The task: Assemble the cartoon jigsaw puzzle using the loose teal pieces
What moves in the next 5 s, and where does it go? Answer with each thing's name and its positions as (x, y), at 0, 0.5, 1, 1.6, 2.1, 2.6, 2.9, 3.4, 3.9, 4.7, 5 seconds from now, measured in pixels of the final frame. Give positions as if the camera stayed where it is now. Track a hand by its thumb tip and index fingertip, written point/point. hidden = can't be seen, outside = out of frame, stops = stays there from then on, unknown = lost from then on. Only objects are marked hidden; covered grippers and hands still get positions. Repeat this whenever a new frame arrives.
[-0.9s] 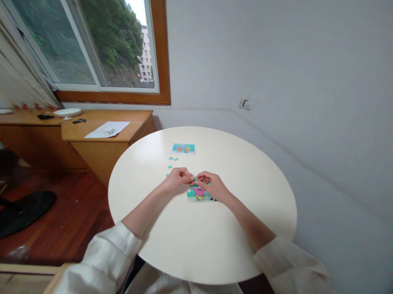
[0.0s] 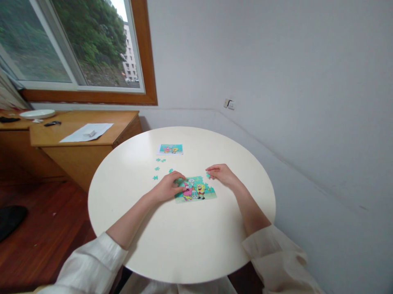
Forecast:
teal jigsaw piece: (209, 176) (210, 182) (210, 184) (208, 182) (206, 180) (205, 180) (205, 180) (209, 182) stops
right hand: (206, 173)/(206, 172) (207, 180)/(208, 178) (208, 183)/(209, 181) (206, 180)/(207, 179) (205, 177)/(205, 177) (203, 179)/(203, 178) (203, 178)/(203, 178) (207, 180)/(207, 179) stops

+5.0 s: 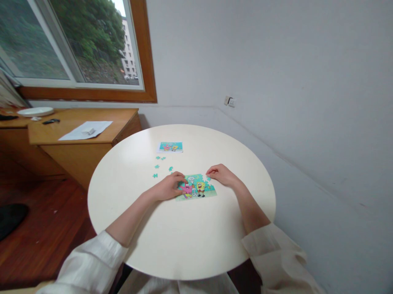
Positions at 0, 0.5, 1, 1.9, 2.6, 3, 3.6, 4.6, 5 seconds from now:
left hand: (186, 192)/(188, 184) (186, 191)/(188, 184) (185, 192)/(188, 185) (184, 191)/(188, 184) (150, 159)/(151, 160) (149, 163)/(153, 163) (159, 168)/(163, 166) (167, 173)/(167, 172) (165, 172)/(168, 171)

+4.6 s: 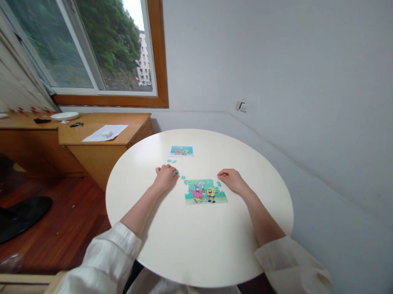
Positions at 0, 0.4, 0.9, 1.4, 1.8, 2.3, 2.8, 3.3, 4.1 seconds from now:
teal jigsaw piece: (177, 173) (176, 173) (179, 175) (181, 175) (179, 175) (179, 175) (184, 172) (193, 176) (190, 177)
left hand: (178, 175)/(177, 174) (175, 175)/(179, 174) (179, 177)/(183, 175) (182, 179)/(184, 177) (182, 180)/(181, 178) (182, 179)/(182, 179) (184, 173)/(183, 172) (193, 183)/(189, 173) (194, 180)/(188, 177)
right hand: (219, 177)/(217, 178) (219, 177)/(217, 178) (218, 177)/(217, 178) (218, 177)/(217, 178) (218, 177)/(216, 178) (218, 178)/(216, 179) (217, 175)/(215, 176) (200, 180)/(196, 179) (210, 182)/(209, 179)

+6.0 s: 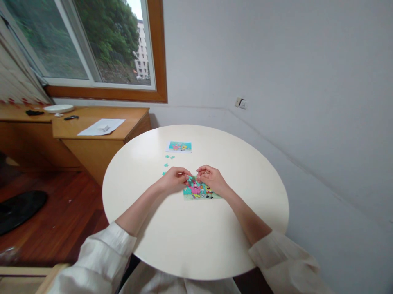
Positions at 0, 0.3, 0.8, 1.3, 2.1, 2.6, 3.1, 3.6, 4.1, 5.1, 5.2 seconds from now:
left hand: (191, 179)/(191, 178) (186, 176)/(183, 176) (184, 176)/(186, 177) (185, 180)/(183, 181) (186, 181)/(184, 182) (184, 177)/(183, 179) (186, 180)/(184, 180) (176, 166)/(174, 169) (159, 159)/(160, 162) stops
right hand: (196, 178)/(198, 172) (197, 177)/(198, 173) (197, 177)/(198, 174) (197, 178)/(198, 175) (197, 178)/(197, 175) (198, 177)/(198, 174) (199, 174)/(200, 173) (203, 171)/(204, 171) (212, 165)/(214, 165) (230, 161)/(231, 161) (229, 161)/(231, 161)

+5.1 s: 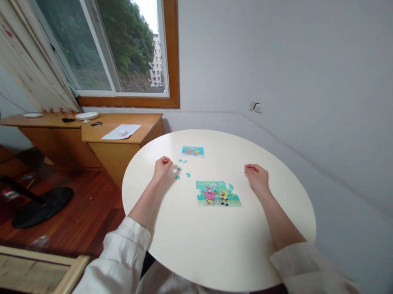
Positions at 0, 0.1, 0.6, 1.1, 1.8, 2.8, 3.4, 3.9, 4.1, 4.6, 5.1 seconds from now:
teal jigsaw piece: (178, 177) (178, 177) (178, 177) (176, 174) (188, 173) (198, 180) (201, 185) (196, 187) (195, 189) (199, 187) (201, 186)
left hand: (172, 163)/(171, 164) (171, 163)/(171, 164) (172, 166)/(175, 164) (178, 178)/(178, 176) (189, 174)/(187, 174) (201, 178)/(196, 177) (204, 184)/(201, 182) (199, 186)/(195, 185) (198, 189)/(194, 188) (202, 188)/(198, 186) (205, 186)/(198, 183)
right hand: (243, 167)/(245, 167) (243, 167)/(244, 167) (241, 167)/(242, 168) (240, 168)/(241, 168) (239, 168)/(240, 168) (208, 176)/(207, 175) (201, 182)/(200, 180) (204, 180)/(203, 179) (205, 179)/(204, 179) (200, 187)/(198, 182) (201, 190)/(198, 186)

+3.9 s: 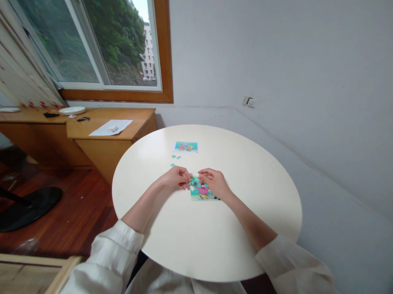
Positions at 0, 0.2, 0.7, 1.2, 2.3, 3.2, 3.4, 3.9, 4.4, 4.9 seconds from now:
teal jigsaw piece: (191, 183) (190, 185) (193, 183) (195, 182) (228, 183) (226, 185) stops
left hand: (194, 182)/(190, 181) (193, 185)/(188, 184) (197, 184)/(192, 182) (199, 182)/(193, 179) (197, 187)/(193, 184) stops
right hand: (198, 176)/(198, 175) (200, 175)/(199, 175) (195, 183)/(192, 178) (196, 186)/(192, 182) (227, 183)/(228, 182) (228, 186)/(227, 185) (227, 187)/(227, 186) (227, 187)/(230, 185) (223, 175)/(221, 172) (223, 176)/(221, 175)

